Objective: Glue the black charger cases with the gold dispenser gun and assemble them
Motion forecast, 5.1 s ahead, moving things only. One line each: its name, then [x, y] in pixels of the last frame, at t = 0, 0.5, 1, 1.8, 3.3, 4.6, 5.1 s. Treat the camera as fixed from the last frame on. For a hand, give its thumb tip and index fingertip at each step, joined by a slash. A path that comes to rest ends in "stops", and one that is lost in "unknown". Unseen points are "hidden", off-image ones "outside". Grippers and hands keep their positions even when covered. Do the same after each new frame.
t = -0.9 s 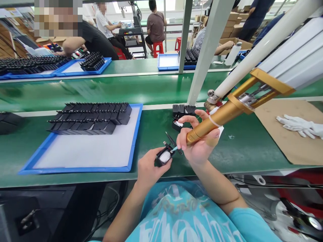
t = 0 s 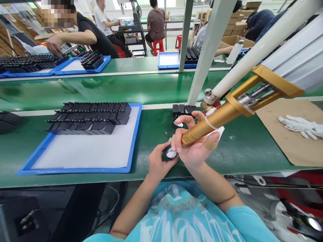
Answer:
gold dispenser gun: [220, 116] [227, 115] [237, 115] hidden [231, 80] stops
black tweezers: [168, 136] [168, 136] [168, 136] [168, 136] [172, 164] [175, 160] [175, 157]
black charger case: [170, 153] [159, 154] [159, 151] [156, 157] [155, 154] [152, 152] [152, 152]
left hand: [177, 153]/[171, 145] [162, 156]/[158, 146] [163, 150]/[166, 145] [165, 162]/[158, 148] [163, 157]/[154, 146] [157, 158]/[149, 143] [156, 158]/[151, 142]
right hand: [219, 131]/[193, 116] [228, 126]/[202, 111] [230, 122]/[208, 110] unknown

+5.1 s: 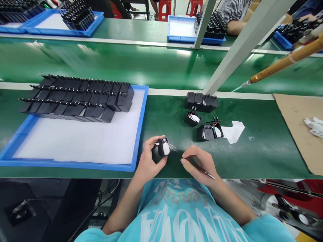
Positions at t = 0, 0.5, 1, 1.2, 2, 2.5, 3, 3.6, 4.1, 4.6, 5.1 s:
gold dispenser gun: [280, 65] [280, 65] [280, 65] [280, 65] [280, 65] outside outside outside outside outside [317, 81]
black tweezers: [194, 163] [187, 152] [185, 150] stops
black charger case: [161, 149] [161, 146] [163, 146] [163, 146] [158, 147] [162, 148] [161, 148] [164, 146] [160, 147] [169, 154] [168, 157]
left hand: [165, 156]/[160, 138] [162, 144]/[160, 132] [164, 141]/[162, 132] [167, 143]/[163, 132] [160, 147]/[155, 128] [165, 147]/[167, 140] [165, 146]/[165, 141] [166, 147]/[166, 138] [162, 142]/[161, 132] [161, 146]/[167, 134] [160, 155]/[164, 135]
right hand: [183, 160]/[182, 159] [184, 154]/[178, 149] [183, 153]/[177, 146] [185, 156]/[179, 145] unknown

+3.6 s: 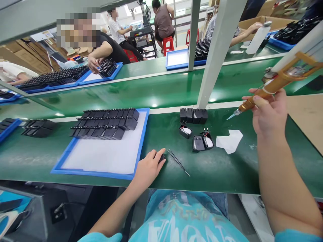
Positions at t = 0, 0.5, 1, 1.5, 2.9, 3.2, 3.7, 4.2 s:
gold dispenser gun: [265, 91] [267, 92] [269, 91] [268, 91] [258, 95] [257, 95] [263, 87] [257, 81]
black charger case: [162, 157] [156, 158] [158, 163] [154, 164] [153, 160] [153, 159] [157, 151] [161, 153]
left hand: [163, 159]/[164, 151] [157, 153]/[158, 145] [149, 155]/[158, 146] [146, 162]/[153, 147] [148, 161]/[148, 147] [149, 160]/[149, 146] [159, 149]/[153, 140] [163, 154]/[159, 139]
right hand: [252, 100]/[267, 87] [251, 100]/[265, 88] [252, 101]/[267, 88] [252, 101]/[267, 89] [248, 103]/[264, 88] [245, 104]/[261, 88] [235, 105]/[253, 91] [226, 133]/[227, 121]

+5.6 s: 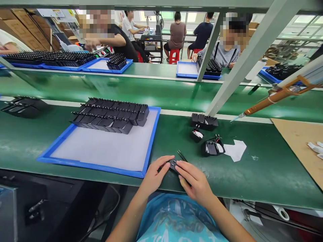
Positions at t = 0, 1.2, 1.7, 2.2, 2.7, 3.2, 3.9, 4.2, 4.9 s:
black charger case: [172, 165] [170, 168] [171, 167] [166, 166] [174, 167] [172, 183] [167, 169] [150, 161] [136, 119]
left hand: [169, 163]/[175, 158] [170, 169]/[175, 163] [156, 164]/[161, 153] [156, 163]/[161, 152] [183, 191]/[169, 157] [184, 181]/[181, 163] [172, 171]/[170, 157] [156, 159]/[151, 139] [138, 128]/[141, 130]
right hand: [183, 177]/[175, 168] [173, 176]/[174, 157] [174, 173]/[174, 155] [177, 172]/[173, 154] [182, 162]/[177, 156] [179, 164]/[173, 180] [173, 164]/[171, 158] [155, 169]/[157, 149] [149, 104]/[150, 99]

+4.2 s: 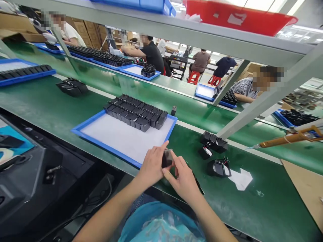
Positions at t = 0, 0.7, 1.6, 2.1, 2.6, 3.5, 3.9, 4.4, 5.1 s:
gold dispenser gun: [283, 141] [283, 141] [283, 141] [283, 141] [281, 138] [303, 181] [299, 178] [291, 172] [290, 172]
black charger case: [167, 159] [157, 121] [155, 122] [154, 127] stops
black charger case: [174, 111] [174, 111] [189, 117] [182, 174] [180, 173] [180, 173] [179, 171] [180, 175] [189, 177]
left hand: [166, 161]/[169, 141] [155, 129]/[156, 132] [158, 131]/[161, 127] [176, 167]/[179, 151] [186, 177]/[187, 164] [180, 178]/[182, 162] [183, 174]/[185, 165] [182, 183]/[183, 168] [191, 181]/[191, 171]
right hand: [167, 169]/[171, 152] [169, 112]/[171, 108] [186, 126]/[185, 113] [203, 175]/[204, 158] [274, 139]/[283, 135] [282, 173]/[279, 161] [273, 170]/[271, 159] [272, 172]/[257, 155] [280, 174]/[255, 162]

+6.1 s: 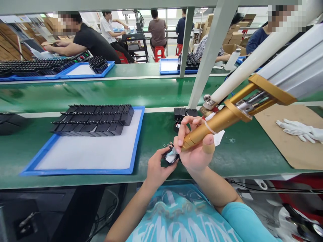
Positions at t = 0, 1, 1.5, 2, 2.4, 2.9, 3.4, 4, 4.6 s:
gold dispenser gun: hidden [247, 112] [233, 84] stops
black tweezers: [176, 155] [176, 155] [176, 155] [180, 148] [182, 146] [190, 159] [184, 160] [185, 154] [169, 147]
black charger case: [170, 156] [159, 153] [158, 149] [156, 150] [157, 151] [158, 152] [161, 155] [161, 155] [155, 157]
left hand: [175, 158]/[171, 148] [162, 155]/[160, 147] [160, 153]/[158, 144] [157, 152]/[155, 143] [157, 153]/[157, 144] [158, 155]/[157, 145] [159, 156]/[162, 148] [162, 158]/[161, 147] [157, 159]/[156, 149]
right hand: [211, 134]/[195, 123] [233, 120]/[243, 113] [186, 150]/[184, 141] [180, 152]/[181, 148] [178, 156]/[176, 146] [186, 167]/[181, 163] [175, 163]/[171, 162] [177, 155]/[173, 154] [168, 147]/[163, 145]

